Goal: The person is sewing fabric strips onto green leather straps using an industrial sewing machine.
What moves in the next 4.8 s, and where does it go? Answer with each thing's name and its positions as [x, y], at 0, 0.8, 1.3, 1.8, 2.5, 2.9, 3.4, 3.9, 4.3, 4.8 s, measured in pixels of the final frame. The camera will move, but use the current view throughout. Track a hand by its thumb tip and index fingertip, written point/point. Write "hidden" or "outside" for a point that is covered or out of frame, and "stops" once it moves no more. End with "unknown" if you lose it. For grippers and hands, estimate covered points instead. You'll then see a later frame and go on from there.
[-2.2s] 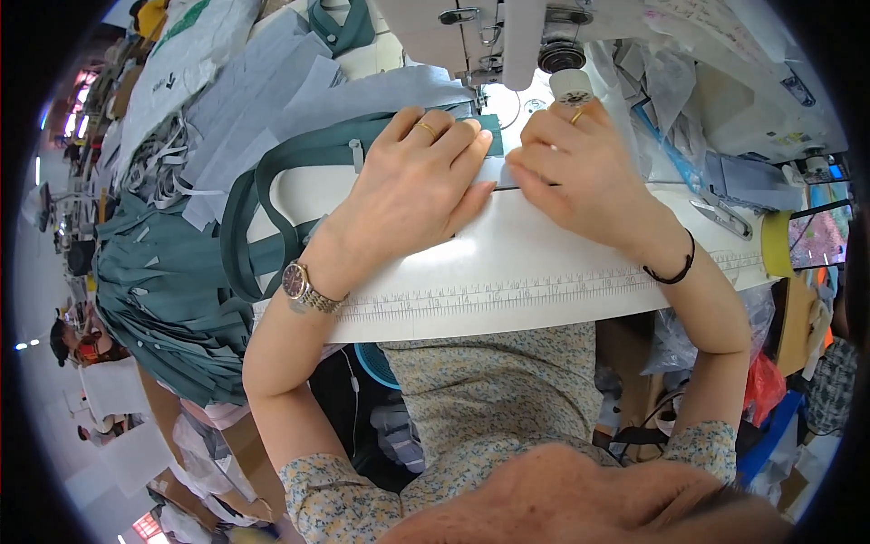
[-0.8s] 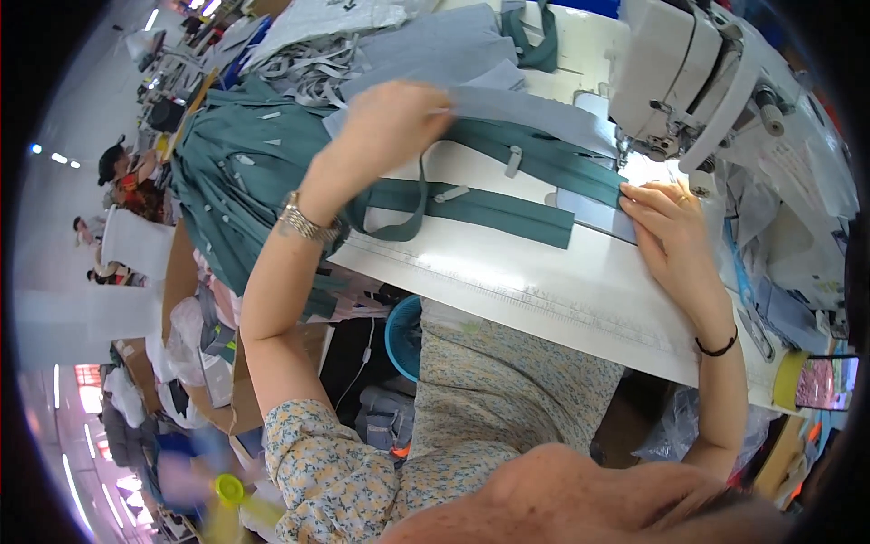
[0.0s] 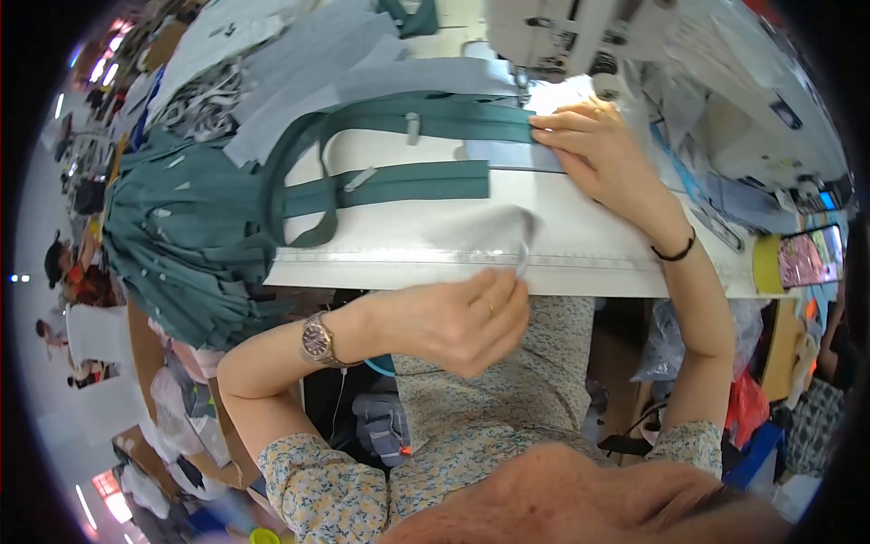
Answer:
green zipper strap: [319, 125] [335, 117] [336, 115] [341, 115] [342, 114] [338, 117] [339, 115] [324, 123] [376, 115] [326, 120]
blue-gray fabric strip with green face: [428, 76] [428, 76] [428, 76] [428, 76] [428, 76] [428, 76] [428, 76] [428, 76] [422, 76] [480, 78]
narrow gray ribbon: [525, 245] [540, 153] [533, 142] [516, 145] [528, 145] [530, 144] [525, 125] [524, 126] [451, 119] [519, 126]
left hand: [493, 300]/[508, 276] [522, 162]/[519, 155] [517, 154]/[508, 147] [502, 144]/[497, 137] [503, 143]/[519, 136] [503, 138]/[515, 131] [486, 140]/[506, 123] [493, 137]/[512, 121] [380, 69]/[380, 58] [505, 129]/[508, 121]
right hand: [564, 149]/[546, 132] [548, 151]/[536, 135] stops

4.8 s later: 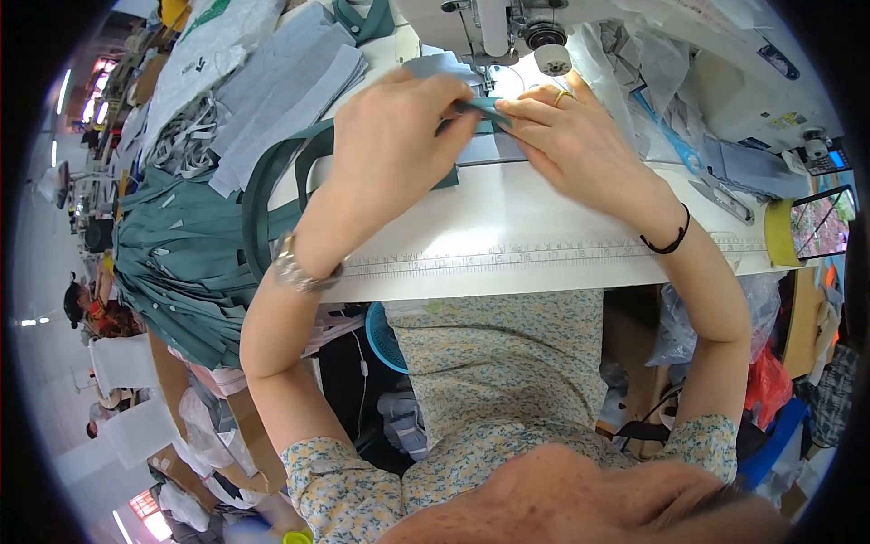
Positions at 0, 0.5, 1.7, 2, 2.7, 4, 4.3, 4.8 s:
green zipper strap: [292, 143] [299, 139] [303, 137] [300, 134] [302, 131] [282, 146] [291, 160] [294, 163]
blue-gray fabric strip with green face: [442, 71] [449, 72] [451, 69] [447, 72] [436, 63] [450, 114] [486, 191] [542, 194]
narrow gray ribbon: [489, 114] hidden hidden hidden hidden hidden hidden [474, 200]
left hand: [467, 123]/[471, 112] [462, 129]/[488, 112] [471, 130]/[498, 113] [472, 132]/[490, 117] [465, 113]/[482, 97] [450, 187]/[457, 170] [465, 218]/[468, 192] [460, 162]/[477, 140]
right hand: [526, 138]/[507, 116] [528, 143]/[517, 126] [534, 150]/[519, 131] [534, 149]/[519, 130] [535, 135]/[512, 107] [512, 128]/[488, 105] [479, 140]/[467, 128] [525, 160]/[512, 146]

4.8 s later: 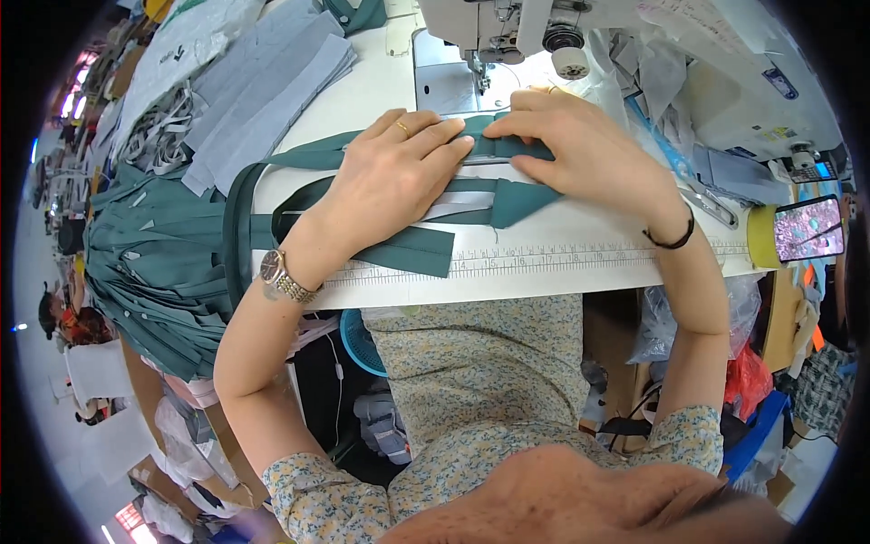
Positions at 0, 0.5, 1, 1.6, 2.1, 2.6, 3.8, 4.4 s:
green zipper strap: [272, 160] [280, 150] [279, 147] [289, 143] [291, 141] [291, 143] [290, 141] [265, 151]
blue-gray fabric strip with green face: [530, 197] [533, 178] [531, 167] [521, 140] [505, 141] [501, 109] [497, 75] [460, 60]
narrow gray ribbon: [459, 203] [469, 178] [470, 169] [459, 140] [467, 124] [476, 106] hidden hidden
left hand: [446, 162]/[465, 141] [458, 135]/[475, 123] [459, 120]/[475, 109] [442, 92]/[465, 76] [463, 147]/[479, 133] [441, 137]/[469, 112] [440, 97]/[457, 75] [417, 98]/[408, 89]
right hand: [513, 162]/[500, 147] [518, 129]/[508, 117] [518, 117]/[509, 104] [532, 97]/[503, 76] [505, 152]/[500, 130] [506, 127]/[499, 111] [521, 98]/[505, 84] [515, 112]/[501, 101]

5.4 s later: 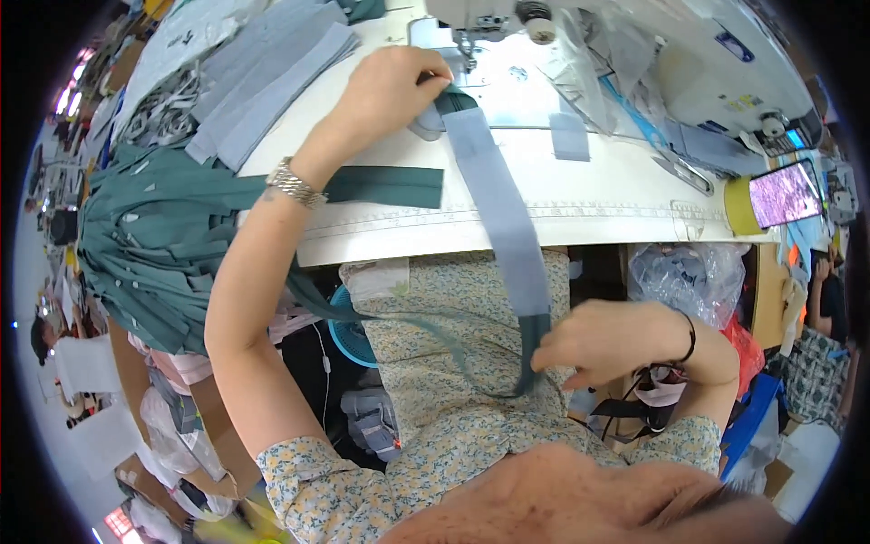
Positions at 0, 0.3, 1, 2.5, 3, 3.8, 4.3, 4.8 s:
green zipper strap: [408, 321] [467, 105] [380, 282] [353, 243] [362, 275] [387, 294] stops
blue-gray fabric strip with green face: [500, 211] [480, 188] [470, 210] [472, 169] [461, 123] [465, 92] stops
left hand: [437, 75]/[438, 67] [459, 84]/[457, 80] [455, 155]/[465, 127] [456, 105]/[466, 87] [445, 77]/[453, 59] [456, 90]/[469, 74] [447, 86]/[457, 73] [447, 87]/[461, 73]
right hand: [561, 372]/[551, 352] [493, 134]/[494, 115] [505, 213]/[491, 188] [494, 166]/[486, 153] [491, 152]/[482, 140] [499, 132]/[491, 116] [612, 98]/[611, 87] [611, 113]/[611, 108]

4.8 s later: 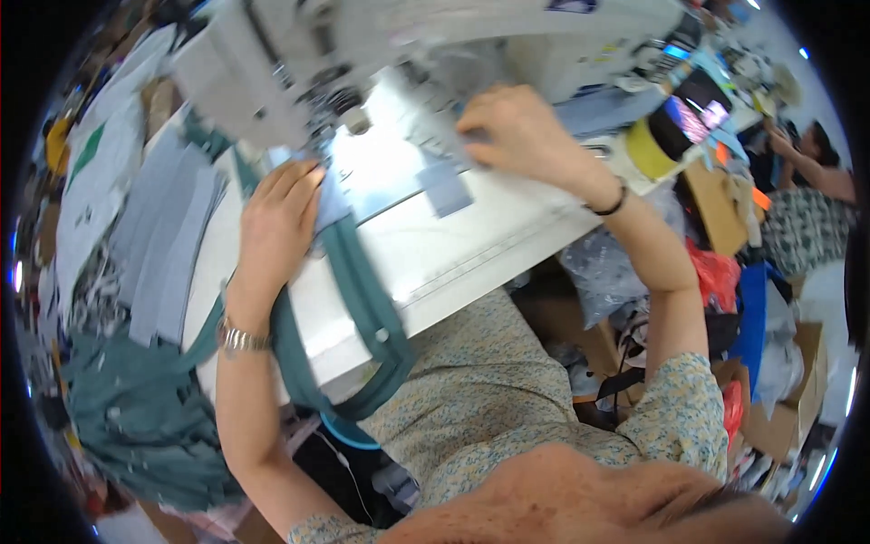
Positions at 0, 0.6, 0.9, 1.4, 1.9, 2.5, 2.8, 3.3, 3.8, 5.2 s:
green zipper strap: [347, 408] [346, 407] [346, 407] [339, 406] [338, 407] [338, 409] [339, 406] [343, 406] [290, 262] [340, 375]
blue-gray fabric strip with green face: [326, 194] [303, 176] [303, 176] [324, 202] [329, 200] [304, 164] [286, 149] [270, 165] [376, 266] [368, 266]
left hand: [312, 190]/[318, 169] [349, 232]/[363, 221] [330, 215]/[341, 192] [319, 208]/[324, 189] [320, 192]/[325, 177] [317, 188]/[316, 166] [317, 181]/[313, 154] [329, 235]/[307, 222] [348, 317]/[371, 275] [325, 206]/[315, 175]
right hand: [474, 131]/[473, 124] [398, 197]/[358, 172] [366, 189]/[348, 176] [374, 235]/[362, 229] [374, 236]/[369, 232] [364, 218]/[342, 211] [366, 208]/[346, 199] [356, 210]/[342, 193] [357, 238]/[273, 228] [377, 228]/[359, 215]

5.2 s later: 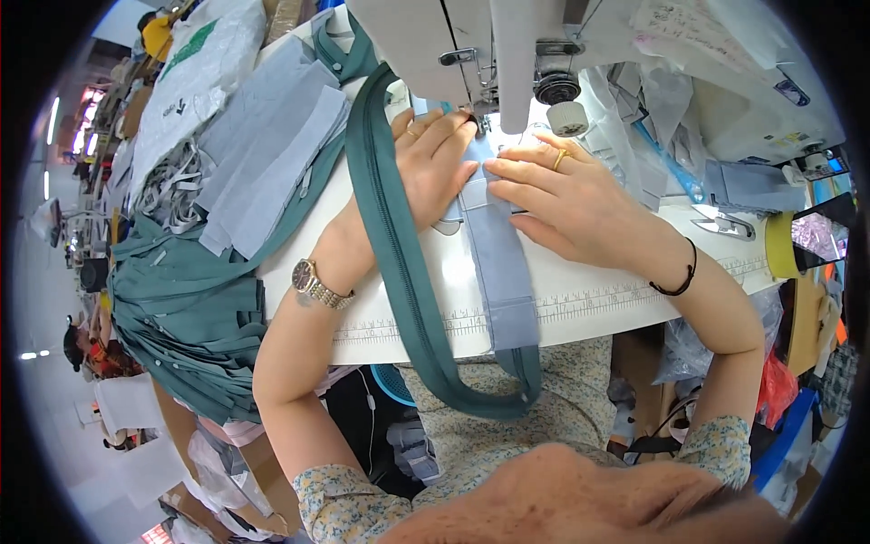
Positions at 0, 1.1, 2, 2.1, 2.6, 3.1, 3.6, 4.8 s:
green zipper strap: [428, 354] [414, 365] [418, 387] [420, 391] [395, 358] [503, 219] [447, 144] hidden
blue-gray fabric strip with green face: [499, 252] [480, 185] [459, 107] [457, 102] [454, 108] [410, 44] hidden hidden
left hand: [467, 167]/[467, 130] [471, 172]/[472, 129] [462, 169]/[478, 131] [461, 164]/[476, 125] [371, 193]/[372, 172] [400, 109]/[410, 82] [459, 217]/[464, 156] [429, 176]/[431, 133]
right hand: [517, 212]/[504, 193] [534, 239]/[513, 227] [523, 223]/[494, 183] [522, 223]/[492, 181] [518, 220]/[487, 179] [523, 218]/[491, 196] [527, 209]/[502, 190] [721, 164]/[732, 159]

